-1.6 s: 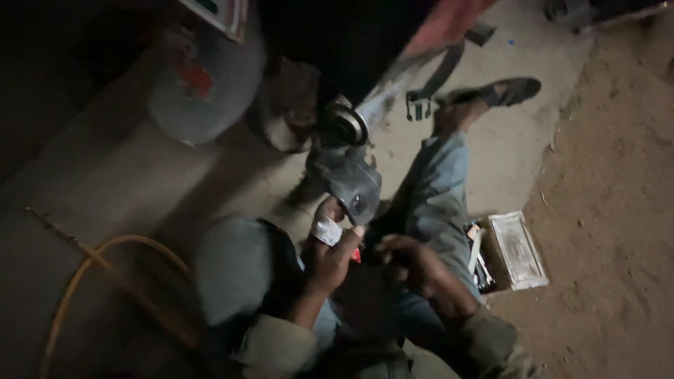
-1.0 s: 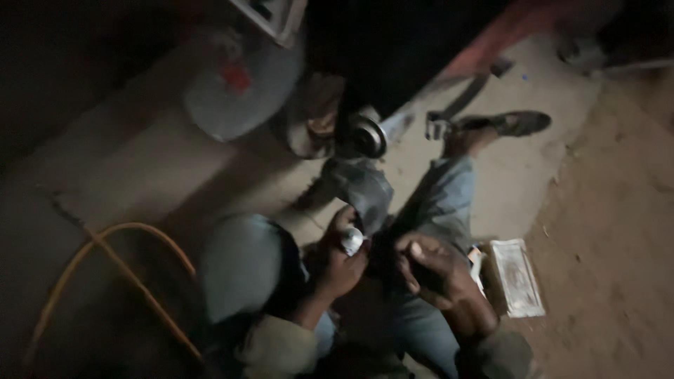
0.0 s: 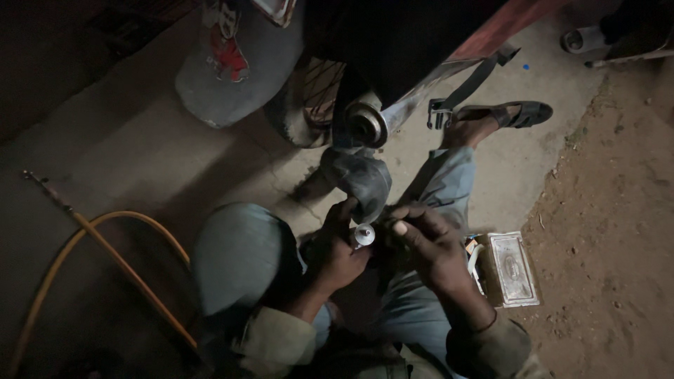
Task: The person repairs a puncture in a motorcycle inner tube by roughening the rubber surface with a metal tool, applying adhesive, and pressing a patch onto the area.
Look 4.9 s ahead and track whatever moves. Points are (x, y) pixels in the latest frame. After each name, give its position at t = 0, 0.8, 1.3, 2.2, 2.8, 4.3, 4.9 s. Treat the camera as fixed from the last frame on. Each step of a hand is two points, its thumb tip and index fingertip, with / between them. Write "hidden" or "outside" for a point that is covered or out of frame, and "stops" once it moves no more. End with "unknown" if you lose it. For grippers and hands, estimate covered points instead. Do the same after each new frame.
black rubber inner tube: (360, 179) (358, 175) (359, 175) (336, 179) (356, 189) (360, 183) (356, 179)
red and white adhesive tube: (363, 236) (354, 240) (367, 232) (397, 214) (433, 237) (412, 238) (430, 231)
left hand: (370, 239)/(354, 200) (363, 244)/(350, 216) (369, 245)/(355, 213) (323, 215)/(313, 197) (340, 200)/(346, 191) (353, 211)/(359, 202) (357, 212)/(356, 199)
right hand: (398, 229)/(394, 217) (392, 252)/(380, 226) (372, 244)/(383, 224) (443, 213)/(438, 200) (412, 240)/(414, 223) (401, 247)/(406, 217) (415, 244)/(415, 215)

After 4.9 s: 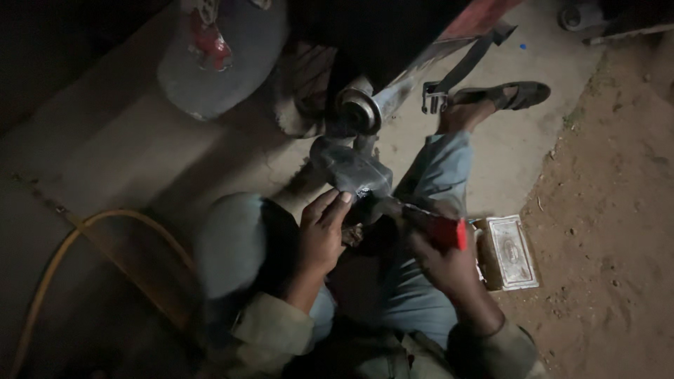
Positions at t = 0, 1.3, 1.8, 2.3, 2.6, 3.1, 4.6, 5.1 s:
red and white adhesive tube: (430, 223) (437, 224) (433, 220) (434, 227) (431, 232) (411, 239) (423, 224) (420, 218)
left hand: (354, 204)/(354, 190) (349, 196)/(356, 194) (360, 193)/(362, 196) (351, 191)/(356, 192) (344, 197)/(354, 200) (349, 197)/(359, 191) stops
right hand: (414, 236)/(414, 207) (416, 238)/(422, 208) (416, 234)/(415, 213) (412, 234)/(413, 211) (413, 239)/(412, 218) (400, 248)/(406, 208) (405, 238)/(407, 199) (400, 234)/(404, 198)

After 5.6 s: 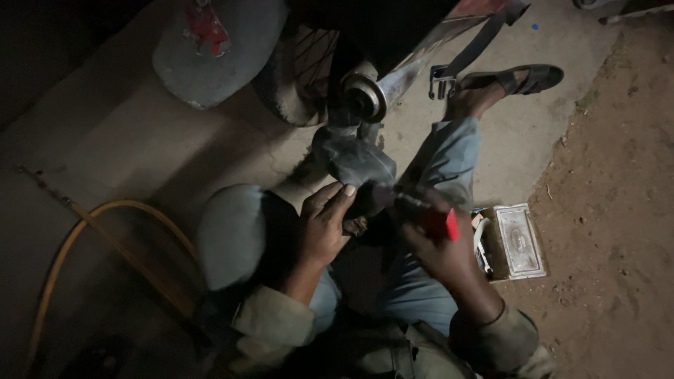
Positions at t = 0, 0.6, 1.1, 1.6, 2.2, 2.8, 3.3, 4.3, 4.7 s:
black rubber inner tube: (356, 161) (353, 164) (353, 164) (354, 161) (353, 164) (357, 174) (365, 177) (372, 178) (375, 175)
red and white adhesive tube: (423, 213) (415, 216) (419, 213) (431, 206) (538, 213) (475, 239) (472, 242) (472, 242) hidden
small repair kit box with hinged lid: (510, 242) (510, 242) (510, 242) (510, 242) (510, 242) (510, 242) (510, 242) (510, 242) (484, 255)
round blue and black repair patch: hidden hidden hidden hidden hidden hidden hidden (522, 300) (496, 293)
left hand: (355, 195)/(360, 186) (347, 191)/(356, 180) (348, 187)/(360, 190) (343, 188)/(350, 184) (334, 186)/(342, 183) (323, 192)/(328, 203) (335, 195)/(342, 204) (343, 190)/(352, 189) (346, 187)/(355, 186)
right hand: (403, 230)/(411, 195) (399, 230)/(402, 197) (407, 228)/(409, 205) (412, 220)/(413, 206) (534, 223)/(522, 215) (481, 253)/(487, 249) (456, 274)/(457, 274) (528, 296)/(524, 292) (505, 290)/(501, 289)

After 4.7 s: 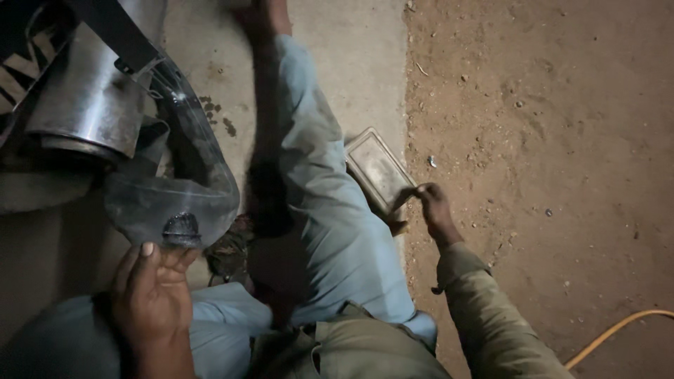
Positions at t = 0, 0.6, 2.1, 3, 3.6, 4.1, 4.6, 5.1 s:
black rubber inner tube: (176, 205) (164, 198) (121, 233) (110, 236) (106, 241) (109, 236) (116, 230) (121, 228)
small repair kit box with hinged lid: (379, 174) (359, 188) stops
round blue and black repair patch: (418, 192) hidden (211, 271) (210, 273) (208, 278) (206, 276) (202, 273) (209, 269)
left hand: (145, 246)/(161, 234) (214, 240)/(199, 222) (190, 281)/(149, 244) (192, 291)/(142, 245) (192, 294)/(141, 245) (192, 289)/(143, 245) (189, 287)/(151, 243) (200, 279)/(155, 241)
right hand: (423, 184)/(420, 185) (354, 178)/(347, 176) (210, 257)/(207, 257) (212, 257)/(205, 255) (212, 263)/(208, 256) (210, 267)/(207, 257) (201, 266)/(203, 267) (225, 262)/(219, 258)

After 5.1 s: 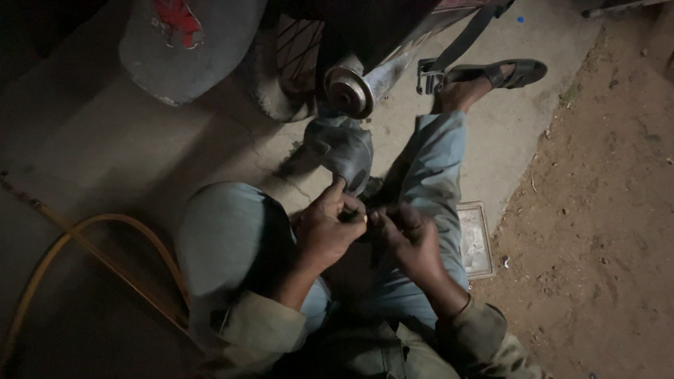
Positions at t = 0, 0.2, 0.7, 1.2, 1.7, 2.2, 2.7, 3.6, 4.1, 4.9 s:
left hand: (364, 218)/(348, 174) (362, 217)/(349, 177) (348, 210)/(328, 160) (362, 220)/(344, 173) (365, 214)/(349, 166) (368, 217)/(347, 164) (366, 215)/(344, 159) (368, 212)/(343, 159) (369, 212)/(343, 161) (372, 216)/(346, 158)
right hand: (383, 220)/(380, 214) (405, 202)/(401, 197) (457, 170)/(456, 156) (391, 218)/(383, 209) (397, 220)/(397, 200) (395, 217)/(385, 216) (389, 227)/(379, 225) (389, 214)/(383, 210) (386, 217)/(379, 216) (388, 210)/(381, 201)

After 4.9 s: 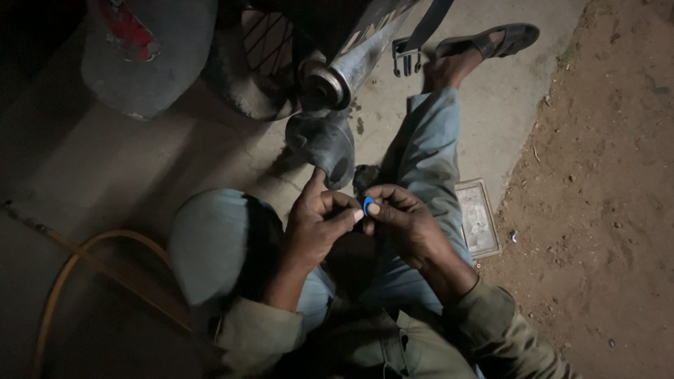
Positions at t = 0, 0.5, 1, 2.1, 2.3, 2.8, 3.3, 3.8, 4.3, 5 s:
black rubber inner tube: (322, 145) (323, 144) (323, 145) (321, 144) (321, 146) (320, 147) (304, 162) (333, 181) (347, 181) (332, 164)
round blue and black repair patch: (368, 205) (367, 205) (368, 204) (354, 206) (359, 205) (362, 206) (379, 176) (373, 129) (403, 117) (377, 119)
left hand: (357, 213)/(325, 156) (358, 212)/(322, 157) (357, 214)/(324, 156) (350, 213)/(322, 159) (350, 215)/(324, 158) (350, 214)/(326, 160) (289, 185)/(293, 170) (317, 202)/(325, 185) (323, 207)/(348, 199) (330, 186)/(331, 171)
right hand: (374, 204)/(367, 195) (374, 205)/(366, 197) (371, 209)/(366, 198) (369, 213)/(364, 205) (374, 207)/(370, 204) (375, 202)/(371, 201) (387, 180)/(383, 177) (379, 138)/(381, 133) (406, 125)/(407, 120) (384, 128)/(384, 128)

